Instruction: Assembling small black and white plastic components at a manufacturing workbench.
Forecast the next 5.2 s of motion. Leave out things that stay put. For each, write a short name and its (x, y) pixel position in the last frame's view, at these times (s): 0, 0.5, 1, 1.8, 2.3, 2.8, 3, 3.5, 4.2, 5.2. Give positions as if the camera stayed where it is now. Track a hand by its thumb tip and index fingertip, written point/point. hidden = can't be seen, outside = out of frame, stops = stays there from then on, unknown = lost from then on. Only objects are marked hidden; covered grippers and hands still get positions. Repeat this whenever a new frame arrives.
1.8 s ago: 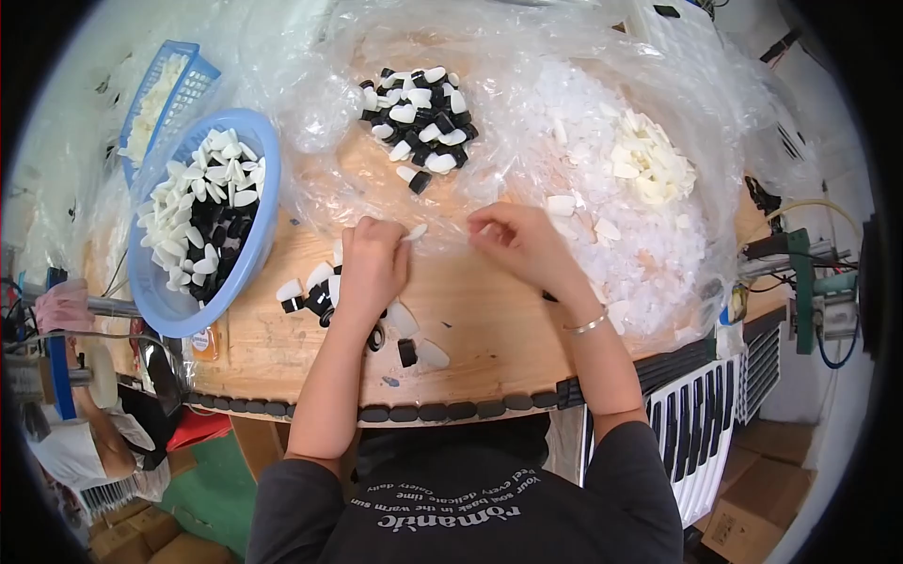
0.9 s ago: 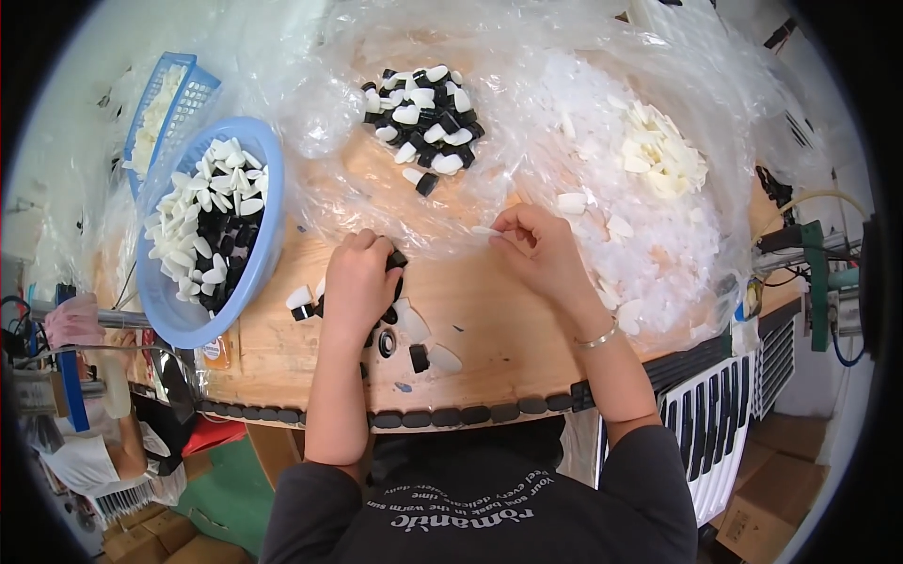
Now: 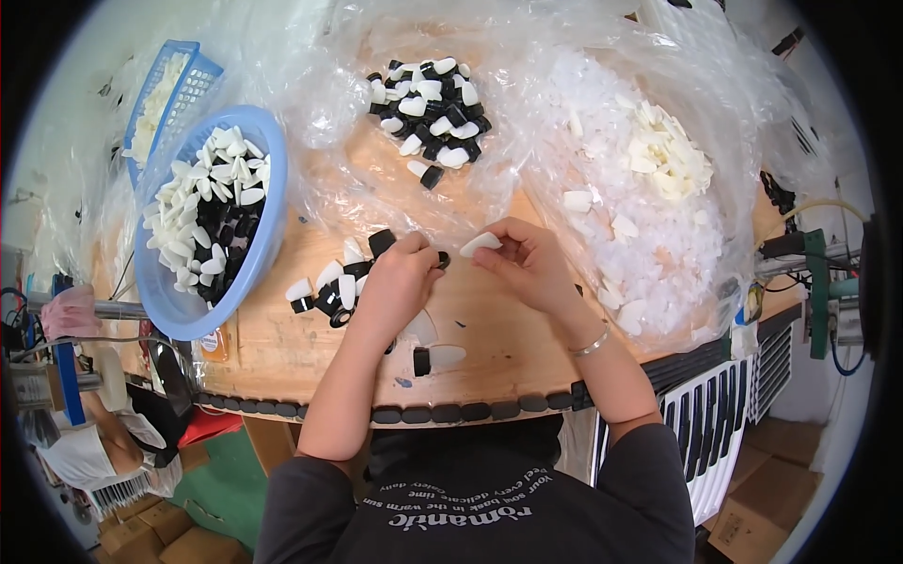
white tapered plastic tip: (480, 244) (462, 260) (472, 257) (487, 247) (478, 242) (480, 252) (484, 252) (454, 251) (468, 263) (466, 249)
black oval plastic collar: (442, 259) (446, 258) (453, 256) (466, 245) (468, 245) (466, 247) (470, 248) (473, 251) (468, 265) (462, 251)
left hand: (434, 275)/(429, 265) (451, 270)/(447, 239) (454, 267)/(456, 241) (447, 255)/(449, 248) (445, 250)/(442, 240) (453, 251)/(448, 241) (450, 252)/(447, 245) (458, 256)/(461, 244) (460, 256)/(465, 249) (453, 257)/(451, 239)
right hand: (477, 254)/(476, 245) (471, 269)/(462, 259) (461, 278)/(457, 260) (470, 261)/(460, 237) (484, 247)/(505, 208) (465, 266)/(462, 233) (467, 265)/(468, 234) (478, 263)/(484, 236) (485, 256)/(491, 252) (472, 266)/(480, 250)

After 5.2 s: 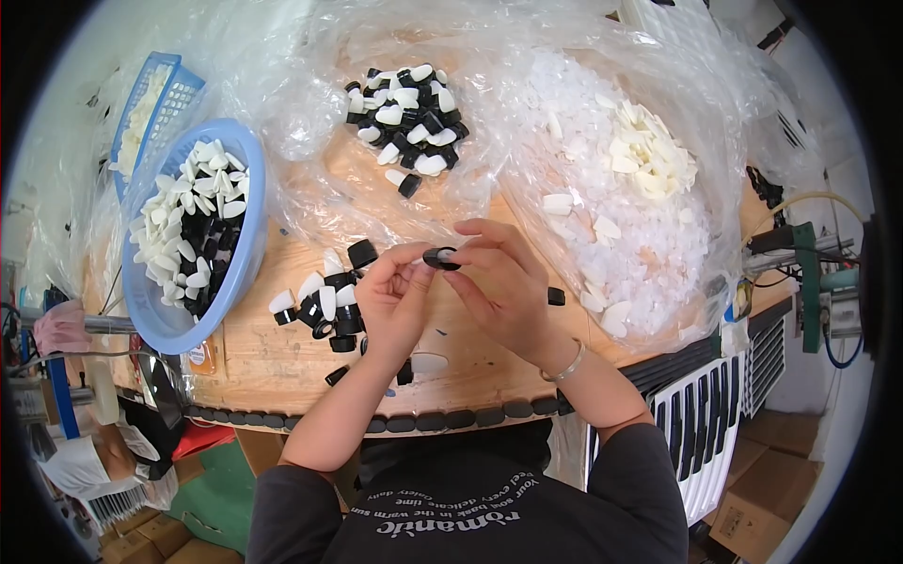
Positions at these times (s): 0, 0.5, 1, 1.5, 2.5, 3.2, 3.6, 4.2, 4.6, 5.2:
white tapered plastic tip: (443, 257) (427, 261) (434, 266) (435, 250) (476, 257) (459, 262) (459, 264) (483, 247) (476, 257) (447, 250)
black oval plastic collar: (440, 258) (441, 259) (456, 263) (476, 244) (377, 300) hidden hidden hidden hidden hidden
black oval plastic collar: hidden hidden hidden hidden (461, 267) (445, 258) (444, 258) (460, 244) (454, 254) (465, 243)
left hand: (430, 265)/(429, 246) (426, 265)/(427, 249) (434, 267)/(436, 260) (430, 260)/(429, 246) (462, 278)/(460, 251) (447, 270)/(447, 249) (442, 270)/(441, 245) (441, 265)/(439, 249) (437, 261)/(433, 258) (437, 262)/(440, 237)
right hand: (450, 274)/(455, 257) (451, 276)/(457, 259) (456, 279)/(461, 266) (471, 259)/(485, 246) (481, 263)/(478, 253) (473, 266)/(461, 258) (468, 269)/(458, 259) (457, 260)/(452, 246) (450, 273)/(448, 258) (459, 262)/(481, 229)

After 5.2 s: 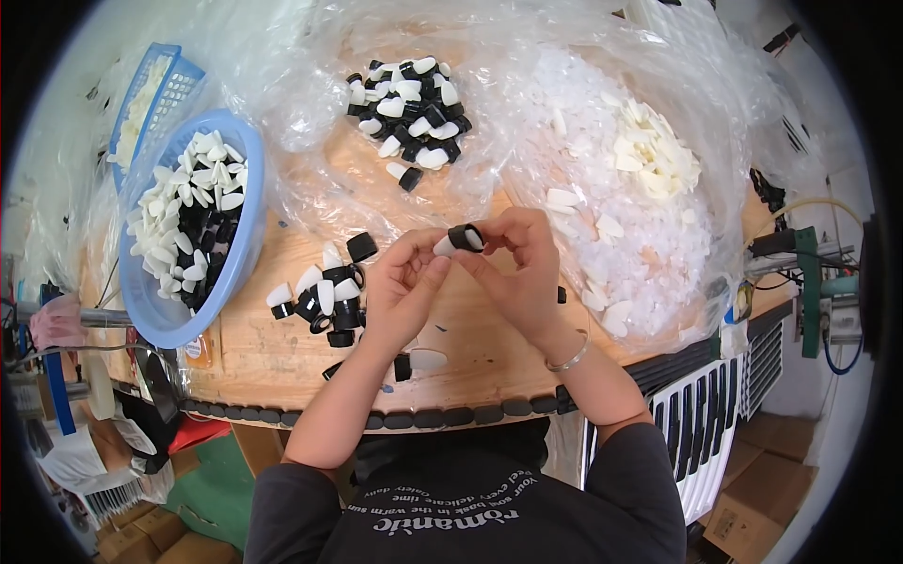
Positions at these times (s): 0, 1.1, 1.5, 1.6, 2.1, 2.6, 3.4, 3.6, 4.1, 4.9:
white tapered plastic tip: (447, 245) (454, 253) (453, 252) (452, 252) (465, 246) (454, 258) (453, 267) (452, 264) (455, 264) (422, 245)
black oval plastic collar: (466, 238) (450, 251) (453, 249) (450, 250) (457, 248) (453, 258) (451, 268) (450, 264) (456, 265) (423, 246)
left hand: (437, 257)/(440, 232) (440, 263)/(440, 237) (439, 261)/(438, 237) (438, 261)/(438, 238) (440, 264)/(442, 245) (443, 263)/(443, 253) (437, 273)/(442, 258) (447, 275)/(449, 253) (446, 270)/(443, 238) (429, 266)/(417, 227)
right hand: (459, 258)/(483, 225) (457, 265)/(468, 247) (459, 264)/(469, 250) (458, 264)/(466, 251) (461, 267)/(466, 252) (458, 271)/(458, 258) (461, 283)/(462, 271) (462, 280)/(462, 267) (450, 281)/(469, 255) (552, 157)/(551, 153)

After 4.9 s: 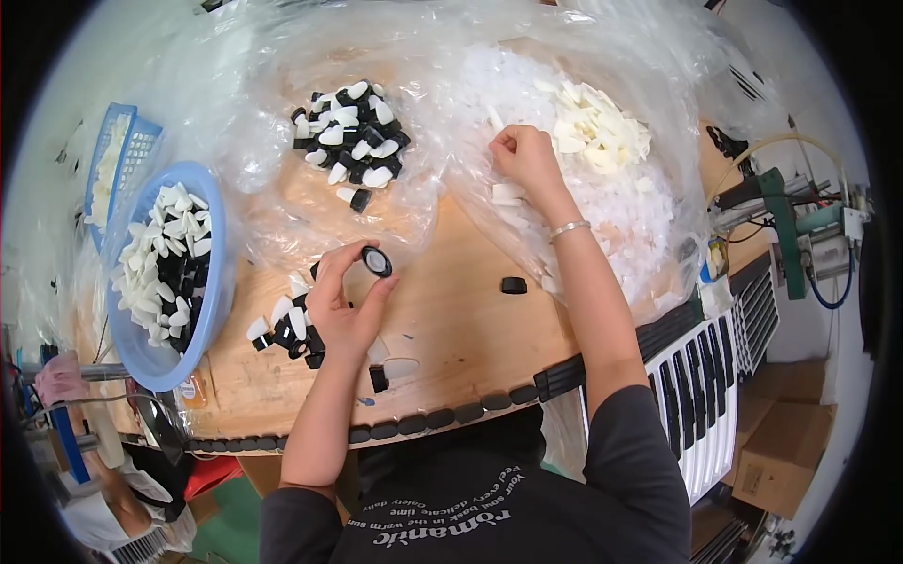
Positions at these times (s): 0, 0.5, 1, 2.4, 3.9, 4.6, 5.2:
white tapered plastic tip: (375, 261) (387, 263) (400, 280) hidden (406, 273) stops
black oval plastic collar: (377, 261) (389, 265) (401, 280) (408, 280) (404, 275) (417, 266) (431, 258)
left hand: (387, 279)/(367, 244) (400, 282)/(380, 250) (414, 287)/(387, 262) (412, 290)/(399, 264) (410, 289)/(396, 259) (416, 279)/(404, 249) (371, 258)/(372, 253)
right hand: (495, 154)/(493, 150) (532, 200)/(533, 191) (442, 251)/(438, 236) (407, 280)/(398, 268) (414, 273)/(420, 271) (416, 269)/(414, 260) (427, 259)/(430, 258)

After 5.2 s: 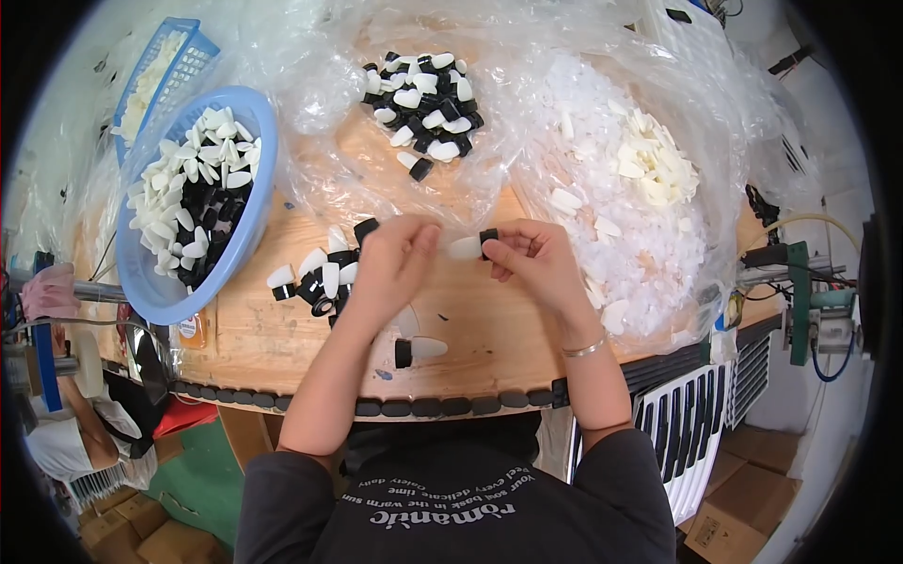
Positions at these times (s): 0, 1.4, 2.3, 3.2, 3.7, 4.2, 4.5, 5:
black oval plastic collar: (367, 231) (442, 264) hidden (438, 249) (441, 241) (446, 251) (462, 229) (454, 235)
white tapered plastic tip: hidden hidden hidden (456, 250) (472, 239) (462, 258) (485, 228) (477, 240)
left hand: (428, 229)/(428, 225) (433, 258)/(445, 253) (432, 229)/(435, 211) (438, 261)/(445, 231) (447, 258)/(450, 227) (445, 266)/(453, 231) (446, 253)/(446, 228) (438, 242)/(437, 237)
right hand: (486, 245)/(486, 243) (558, 207)/(566, 204) (424, 225)/(418, 208) (465, 254)/(459, 244) (472, 247)/(465, 231) (454, 267)/(448, 250) (469, 237)/(456, 222) (454, 250)/(452, 226)

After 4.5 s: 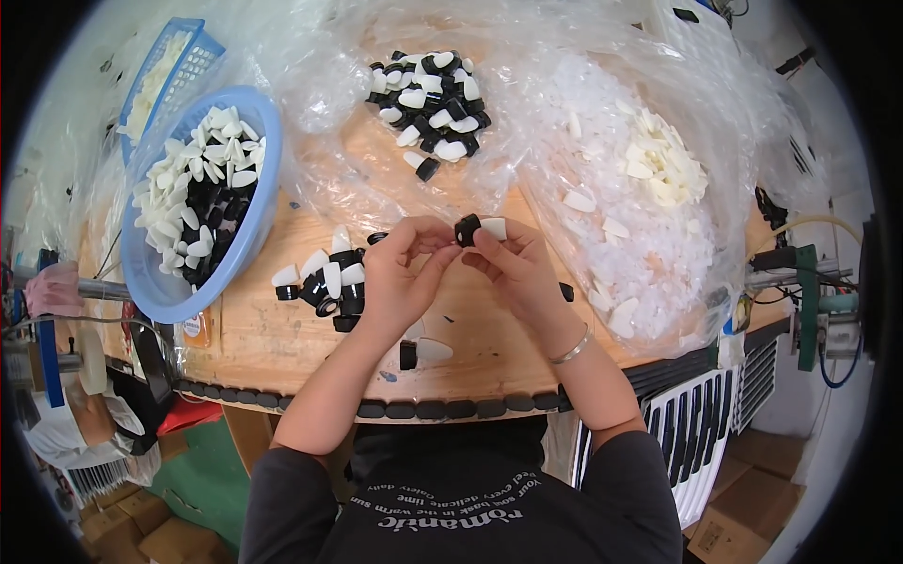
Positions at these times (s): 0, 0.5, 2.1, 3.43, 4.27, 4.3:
black oval plastic collar: (467, 230) (459, 236) (461, 255) (457, 248) (450, 239) (449, 240)
white tapered plastic tip: (491, 228) (483, 241) (466, 255) (456, 246) (447, 240) (446, 241)
left hand: (451, 254)/(451, 228) (444, 243)/(442, 238) (447, 266)/(449, 255) (448, 260)/(448, 223) (444, 257)/(452, 213) (446, 258)/(452, 213)
right hand: (475, 238)/(461, 223) (459, 252)/(457, 227) (465, 270)/(482, 250) (454, 270)/(473, 230) (602, 211)/(600, 198) (607, 210)/(604, 198)

